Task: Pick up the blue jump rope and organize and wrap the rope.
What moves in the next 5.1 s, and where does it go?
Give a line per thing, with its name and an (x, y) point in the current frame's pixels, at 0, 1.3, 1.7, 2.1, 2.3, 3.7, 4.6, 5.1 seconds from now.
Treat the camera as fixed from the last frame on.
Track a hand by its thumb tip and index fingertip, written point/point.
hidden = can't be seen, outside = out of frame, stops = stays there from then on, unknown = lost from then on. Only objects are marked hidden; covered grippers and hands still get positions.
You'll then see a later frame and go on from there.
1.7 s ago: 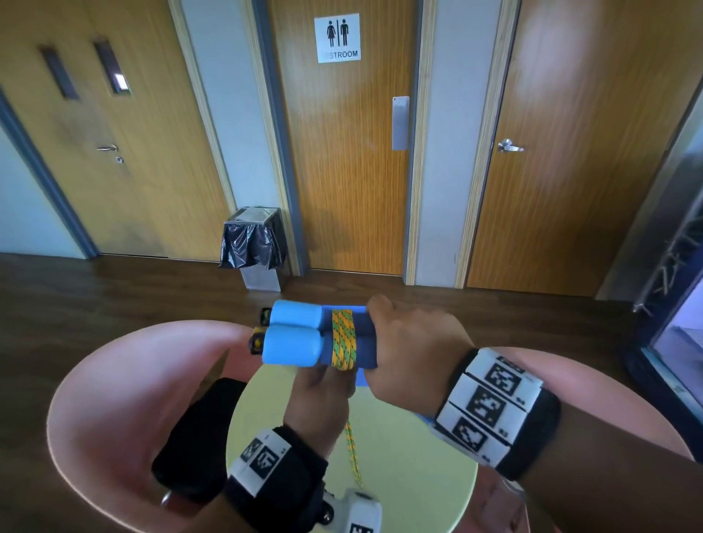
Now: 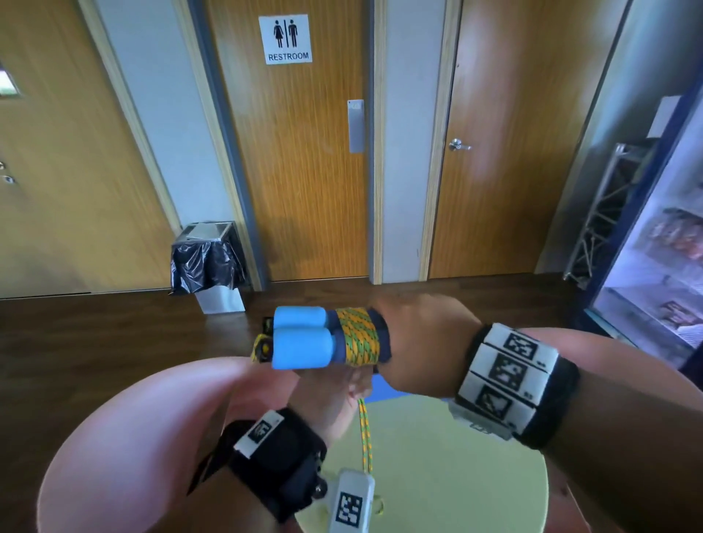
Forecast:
blue-handled jump rope with yellow cord: (351, 337) (546, 353) (518, 350) (457, 328) (424, 331) (352, 315) (394, 302) (381, 376)
left hand: (355, 354)/(366, 364) (557, 326)/(533, 334) (518, 309)/(494, 330) unknown
right hand: (368, 361)/(374, 329) (576, 346)/(559, 334) unknown

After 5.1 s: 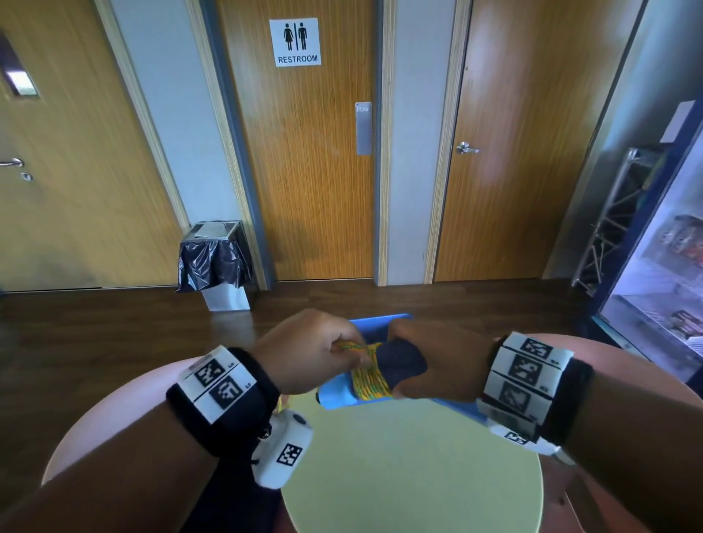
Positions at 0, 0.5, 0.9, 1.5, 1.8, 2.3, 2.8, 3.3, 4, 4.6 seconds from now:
blue-handled jump rope with yellow cord: (369, 376) (390, 391) (394, 366) (392, 363) (385, 383) (404, 395) (369, 342) (357, 298) (386, 304) (398, 364)
left hand: (369, 357)/(361, 356) (390, 351)/(371, 350) (404, 345)/(372, 349) (391, 327)/(365, 330) (389, 317)/(364, 320) (405, 333)/(395, 353) (395, 330)/(425, 323) (383, 330)/(389, 354) (395, 346)/(383, 360) (394, 320)/(377, 338)
right hand: (391, 390)/(395, 353) (412, 394)/(410, 362) (406, 360)/(424, 345) (402, 350)/(425, 345) (405, 371)/(416, 359) (441, 394)/(416, 357) (421, 348)/(401, 319) (388, 304)/(410, 285) (394, 331)/(419, 290) (420, 363)/(410, 324)

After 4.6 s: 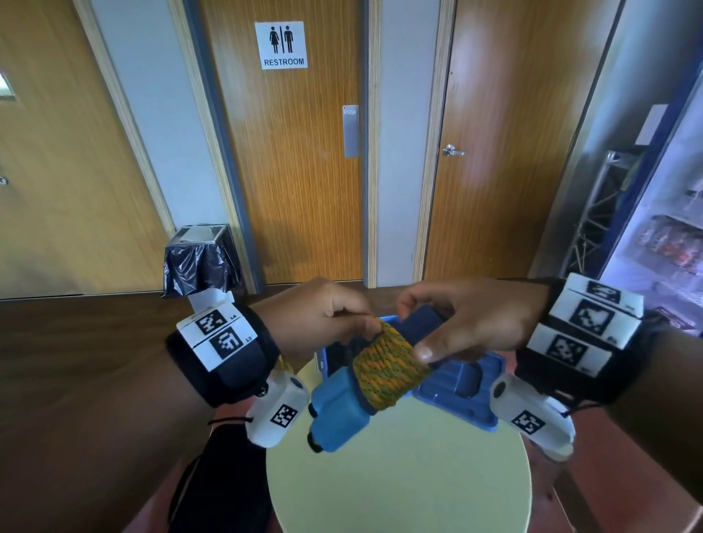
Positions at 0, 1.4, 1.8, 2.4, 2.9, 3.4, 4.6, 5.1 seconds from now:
blue-handled jump rope with yellow cord: (386, 367) (324, 299) (360, 275) (383, 324) (382, 362) (382, 350) (438, 374) (532, 348)
left hand: (381, 323)/(364, 342) (350, 313)/(367, 347) (389, 321)/(401, 344) (384, 333)/(367, 351) (387, 322)/(375, 344) (369, 303)/(353, 334) (396, 327)/(395, 348) (505, 297)/(493, 330)
right hand: (407, 366)/(396, 327) (372, 268)/(379, 283) (389, 253)/(405, 257) (390, 316)/(401, 307) (387, 325)/(397, 323) (384, 311)/(381, 311) (436, 327)/(412, 331) (529, 301)/(494, 328)

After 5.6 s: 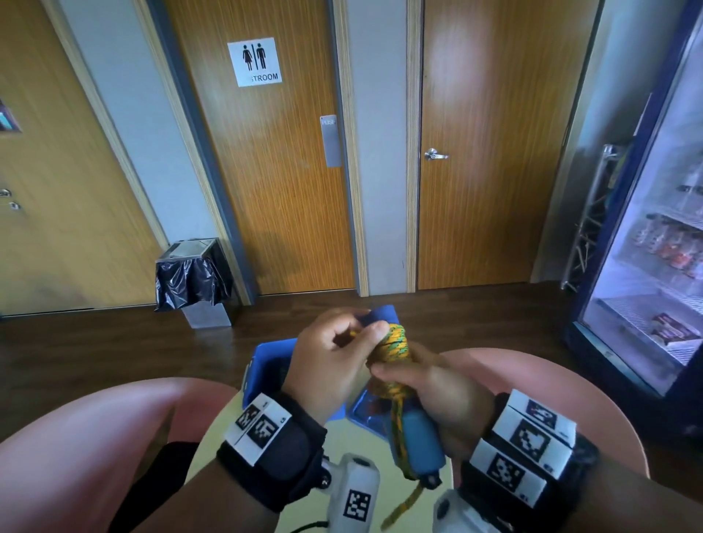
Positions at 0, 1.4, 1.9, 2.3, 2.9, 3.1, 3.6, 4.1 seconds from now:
blue-handled jump rope with yellow cord: (398, 374) (447, 350) (443, 359) (444, 353) (435, 368) (431, 371) (431, 358) (414, 356)
left hand: (380, 326)/(368, 345) (413, 313)/(420, 312) (412, 323)/(422, 326) (412, 325)/(424, 302) (403, 345)/(422, 312) (405, 353)/(418, 313) (406, 351)/(403, 293) (393, 366)/(403, 307)
right hand: (363, 364)/(358, 356) (427, 330)/(423, 344) (418, 336)/(417, 345) (422, 332)/(416, 339) (409, 343)/(408, 354) (409, 343)/(408, 356) (403, 325)/(398, 348) (389, 325)/(387, 353)

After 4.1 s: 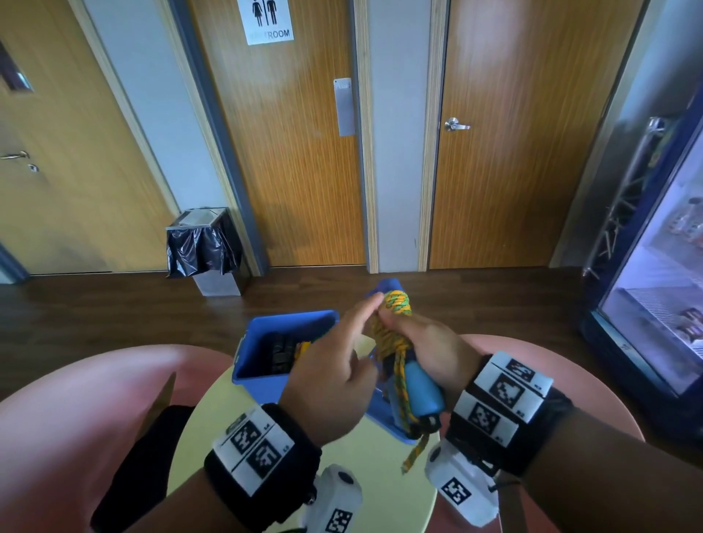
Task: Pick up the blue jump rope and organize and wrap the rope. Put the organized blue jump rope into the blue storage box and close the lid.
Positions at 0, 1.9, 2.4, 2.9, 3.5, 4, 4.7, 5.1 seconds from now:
blue-handled jump rope with yellow cord: (398, 346) hidden (306, 360) (306, 360) hidden hidden (303, 434) (303, 434)
blue storage box: (283, 352) (283, 352) hidden hidden (286, 436) (286, 436) (286, 436) (281, 449)

